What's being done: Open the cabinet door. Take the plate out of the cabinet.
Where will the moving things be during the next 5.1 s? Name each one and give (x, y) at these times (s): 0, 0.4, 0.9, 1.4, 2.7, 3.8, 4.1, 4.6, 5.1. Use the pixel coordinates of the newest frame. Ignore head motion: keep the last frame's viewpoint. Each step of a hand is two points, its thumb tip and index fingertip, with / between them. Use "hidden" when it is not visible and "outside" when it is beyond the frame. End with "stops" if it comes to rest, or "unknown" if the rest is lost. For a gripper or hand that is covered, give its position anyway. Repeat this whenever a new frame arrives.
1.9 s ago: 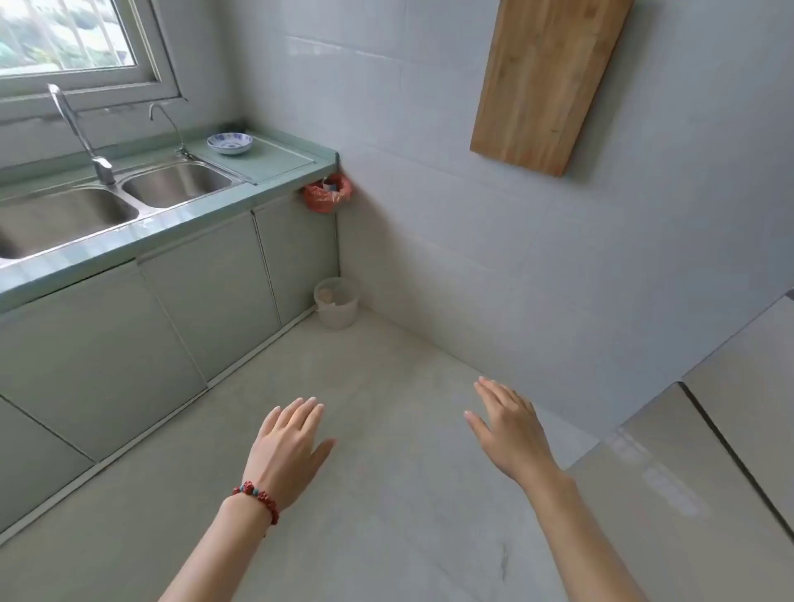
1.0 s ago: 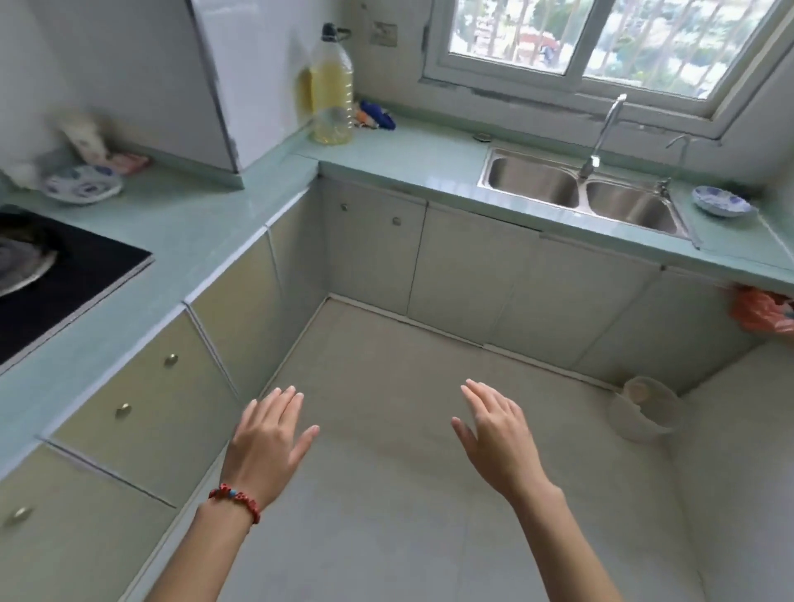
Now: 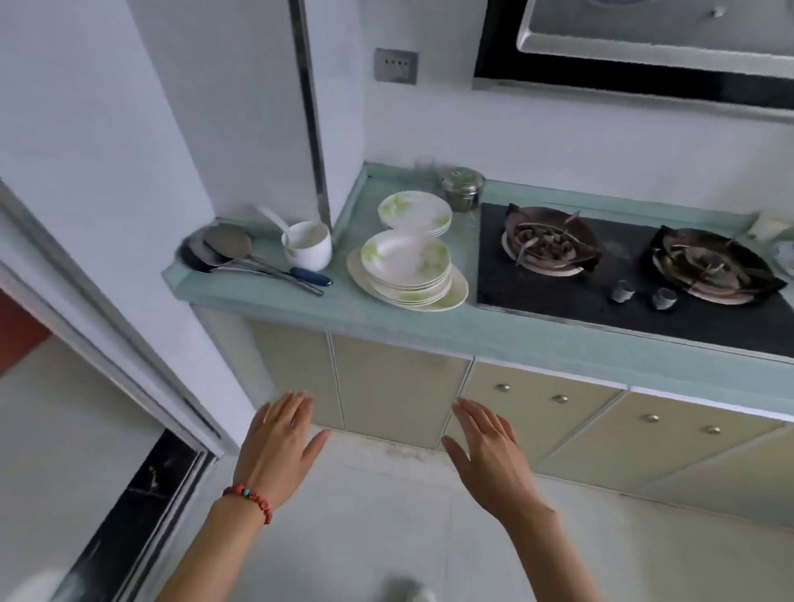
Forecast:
metal-framed cabinet door: (295, 376) (295, 376) (295, 376) (295, 376) (241, 369) (206, 398) (197, 395) stops
metal-framed cabinet door: (395, 391) (395, 391) (395, 391) (395, 391) (415, 405) (438, 448) (418, 406) stops
left hand: (329, 409)/(302, 428) (294, 364)/(277, 381) (301, 339)/(289, 352) (301, 332)/(305, 328) (266, 385)/(262, 382) (135, 428)/(134, 425) (191, 441)/(191, 425) (285, 417)/(279, 412) (335, 390)/(331, 379)
right hand: (443, 431)/(452, 396) (377, 372)/(383, 346) (362, 366)/(371, 346) (342, 343)/(341, 335) (343, 402)/(337, 408) (419, 503)/(421, 496) (370, 499)/(392, 490) (375, 444)/(390, 431) (392, 407)/(402, 398)

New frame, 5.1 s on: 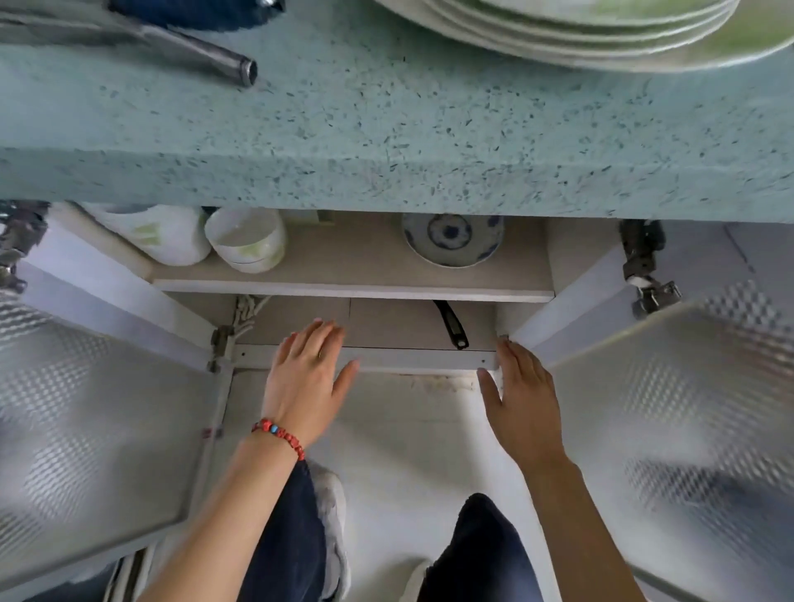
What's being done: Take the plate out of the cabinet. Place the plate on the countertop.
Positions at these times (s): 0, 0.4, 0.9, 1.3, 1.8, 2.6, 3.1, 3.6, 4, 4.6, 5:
blue and white floral plate: (452, 232) (452, 232) (445, 245) (445, 242) (426, 259) (474, 339) hidden hidden hidden hidden hidden
left hand: (352, 362)/(336, 336) (377, 297)/(363, 278) (399, 230)/(392, 231) (404, 228)/(409, 229) (381, 254)/(396, 241) (364, 355)/(356, 319) (366, 470)/(356, 366) unknown
right hand: (483, 372)/(497, 347) (481, 311)/(495, 292) (497, 233)/(504, 228) (500, 234)/(495, 236) (493, 255)/(484, 247) (562, 366)/(547, 342) outside unknown

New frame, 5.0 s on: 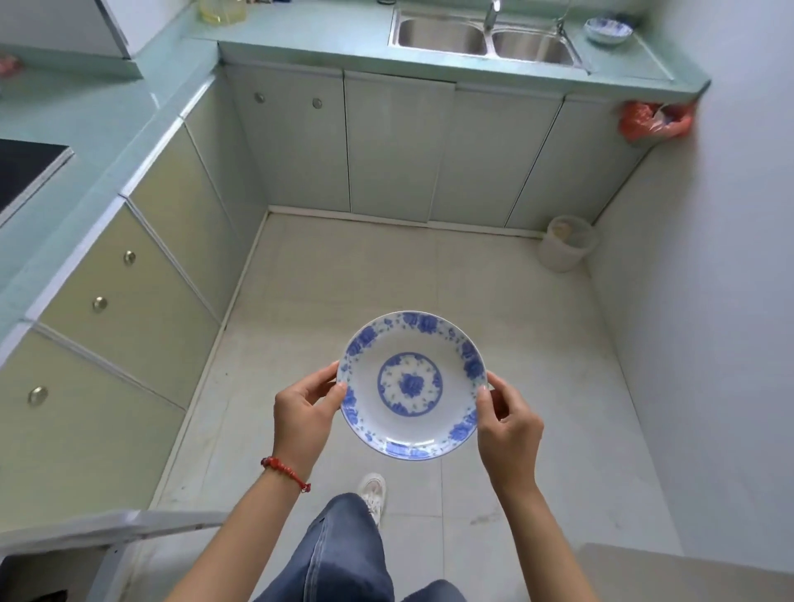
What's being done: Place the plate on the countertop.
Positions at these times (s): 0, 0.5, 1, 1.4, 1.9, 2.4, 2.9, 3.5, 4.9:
blue and white floral plate: (411, 385) (449, 233) (463, 145) (430, 95) (370, 74) (318, 74) (254, 78) (143, 65) (64, 105)
left hand: (342, 384)/(340, 360) (399, 232)/(399, 210) (422, 151)/(422, 133) (395, 101)/(394, 83) (342, 89)/(335, 76) (306, 100)/(293, 89) (244, 101)/(230, 95) (123, 87)/(104, 72) (48, 126)/(34, 129)
right hand: (482, 386)/(478, 371) (501, 233)/(498, 222) (503, 141)/(499, 133) (465, 93)/(460, 84) (397, 62)/(391, 56) (328, 58)/(322, 46) (266, 60)/(256, 55) (161, 48)/(152, 46) (83, 86)/(74, 84)

